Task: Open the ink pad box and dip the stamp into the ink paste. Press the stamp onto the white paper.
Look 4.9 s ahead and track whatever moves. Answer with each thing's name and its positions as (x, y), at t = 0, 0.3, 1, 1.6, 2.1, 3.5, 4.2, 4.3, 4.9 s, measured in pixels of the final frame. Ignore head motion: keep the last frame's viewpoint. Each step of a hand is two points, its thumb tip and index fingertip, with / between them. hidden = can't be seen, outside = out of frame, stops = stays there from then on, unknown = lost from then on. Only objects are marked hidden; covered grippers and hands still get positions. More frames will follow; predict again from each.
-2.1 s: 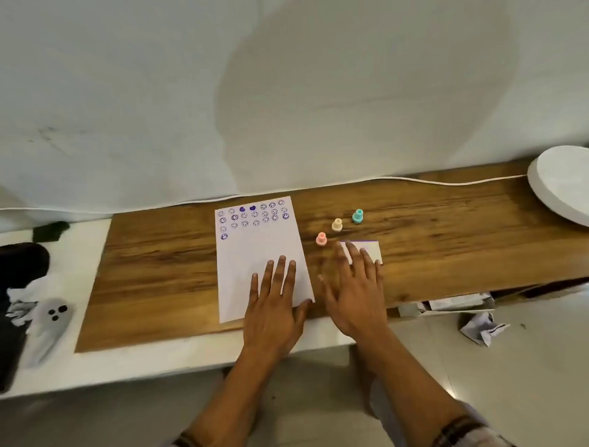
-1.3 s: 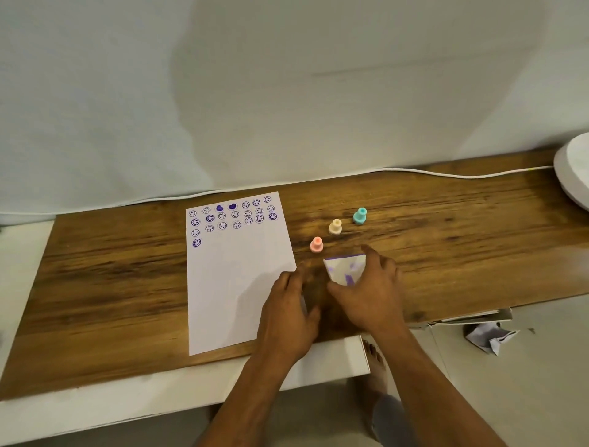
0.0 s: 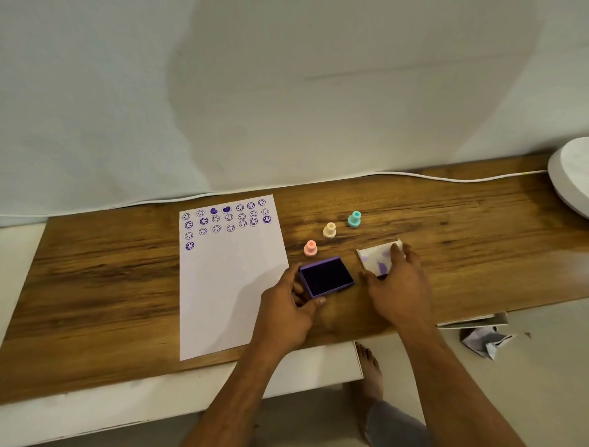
purple ink pad base: (326, 277) (329, 282) (303, 288) stops
pink stamp: (311, 247) (311, 247) (311, 247) (292, 253) (285, 254) (315, 281) (316, 281) (316, 280) (197, 237)
small pink stamp cap: hidden hidden hidden (284, 259) (275, 259) (303, 289) (295, 284) (279, 278) (184, 273)
left hand: (325, 296)/(303, 259) (323, 300)/(304, 263) (314, 296)/(301, 271) (278, 265)/(272, 247) (276, 263)/(271, 253) (304, 294)/(299, 279) (294, 290)/(289, 274) (280, 285)/(273, 268) (176, 274)/(183, 272)
right hand: (364, 269)/(399, 242) (359, 271)/(392, 240) (305, 263)/(311, 237) (294, 254)/(291, 241) (287, 257)/(285, 241) (316, 282)/(312, 270) (318, 286)/(317, 270) (315, 286)/(316, 270) (194, 234)/(196, 226)

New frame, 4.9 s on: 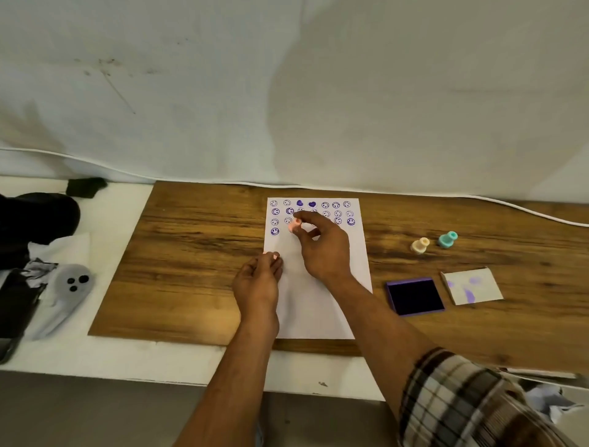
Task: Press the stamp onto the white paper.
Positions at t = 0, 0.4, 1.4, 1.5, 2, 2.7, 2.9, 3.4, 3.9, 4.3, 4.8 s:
pink stamp: (295, 225) (287, 225) (285, 228) (284, 228) (389, 291) (378, 282) (385, 278) (416, 288) (396, 294) (393, 294) (299, 215)
small pink stamp cap: (275, 256) (274, 255) (275, 256) (275, 255) (341, 267) (363, 279) (359, 276) (320, 262) (316, 259) (312, 261) (277, 252)
left hand: (270, 255)/(274, 255) (268, 256)/(273, 254) (270, 255)/(272, 255) (271, 257)/(272, 256) (341, 276)/(338, 261) (360, 285)/(359, 268) (357, 283)/(356, 267) (320, 267)/(316, 254) (316, 265)/(311, 252) (312, 265)/(308, 254) (278, 256)/(274, 249)
right hand: (294, 221)/(295, 214) (288, 222)/(288, 213) (295, 230)/(288, 223) (293, 228)/(287, 220) (395, 297)/(400, 282) (380, 291)/(382, 272) (389, 284)/(395, 269) (415, 292)/(418, 278) (395, 311)/(400, 283) (394, 316)/(394, 280) (299, 214)/(303, 205)

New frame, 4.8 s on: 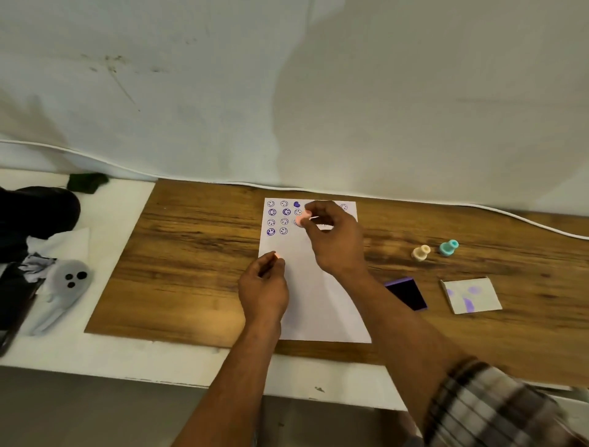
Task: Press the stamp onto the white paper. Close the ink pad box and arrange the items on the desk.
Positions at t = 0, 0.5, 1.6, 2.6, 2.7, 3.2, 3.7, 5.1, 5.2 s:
pink stamp: (302, 218) (284, 226) (283, 228) (376, 260) (388, 276) (372, 283) (368, 285) (395, 265) (395, 265)
small pink stamp cap: (278, 255) (277, 255) (277, 255) (312, 257) (329, 265) (357, 280) (358, 284) hidden hidden
left hand: (279, 259)/(275, 252) (278, 258)/(275, 251) (279, 259)/(275, 251) (312, 262)/(309, 250) (330, 273)/(328, 257) (355, 288)/(354, 271) (355, 290)/(353, 274) (393, 327)/(375, 279) (392, 324)/(373, 280)
right hand: (301, 217)/(306, 209) (287, 228)/(284, 216) (292, 227)/(282, 215) (380, 264)/(385, 249) (393, 286)/(397, 269) (374, 292)/(384, 274) (370, 291)/(375, 277) (445, 289)/(491, 268) (445, 289)/(491, 269)

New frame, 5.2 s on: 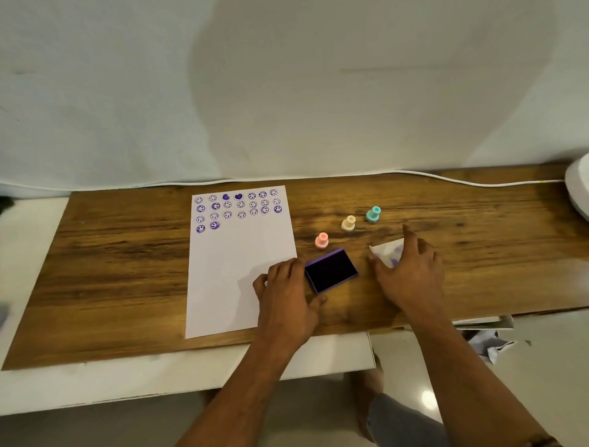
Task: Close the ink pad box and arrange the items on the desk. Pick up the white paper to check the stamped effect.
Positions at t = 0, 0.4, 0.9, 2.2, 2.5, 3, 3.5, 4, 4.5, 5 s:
white ink-stained ink pad lid: (393, 253) (352, 261) (331, 269) (335, 270) (326, 271) (326, 272) (343, 267) (354, 275) (345, 275) (345, 275)
purple ink pad base: (330, 270) (323, 276) (323, 258) (333, 253) (330, 253) (323, 254) (341, 251) (354, 290) (350, 291) (345, 291)
left hand: (327, 296)/(305, 258) (323, 295)/(289, 242) (322, 288)/(284, 238) (319, 277)/(297, 247) (313, 276)/(300, 258) (312, 280)/(303, 261) (308, 276)/(299, 257) (299, 278)/(294, 259) (273, 268)/(266, 252) (234, 266)/(195, 249)
right hand: (372, 254)/(411, 227) (329, 266)/(373, 236) (309, 276)/(351, 246) (341, 263)/(353, 246) (333, 265)/(341, 254) (333, 269)/(341, 254) (352, 264)/(365, 250) (358, 270)/(377, 249) (302, 273)/(302, 254) (278, 292)/(281, 265)

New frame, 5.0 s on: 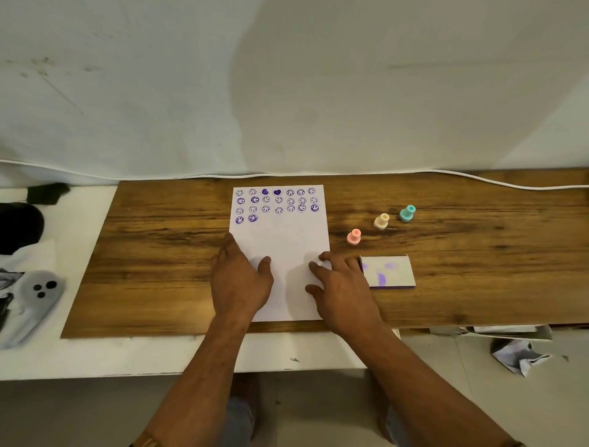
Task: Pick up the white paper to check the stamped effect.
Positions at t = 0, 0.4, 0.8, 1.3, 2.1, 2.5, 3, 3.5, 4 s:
white paper with purple stamp marks: (279, 250) (279, 250) (278, 250) (278, 222) (283, 214) (282, 214) (282, 221) (281, 250) (282, 248)
left hand: (267, 257)/(231, 239) (279, 263)/(230, 238) (245, 251)/(239, 245) (243, 241)/(240, 231) (243, 236)/(240, 226) (241, 234)/(237, 225) (243, 238)/(237, 231) (252, 261)/(234, 234) (249, 263)/(236, 243)
right hand: (309, 284)/(312, 259) (310, 284)/(313, 259) (309, 284)/(312, 260) (332, 240)/(340, 236) (336, 239)/(343, 236) (335, 239)/(341, 236) (332, 242)/(337, 241) (326, 261)/(331, 246) (326, 258)/(330, 245)

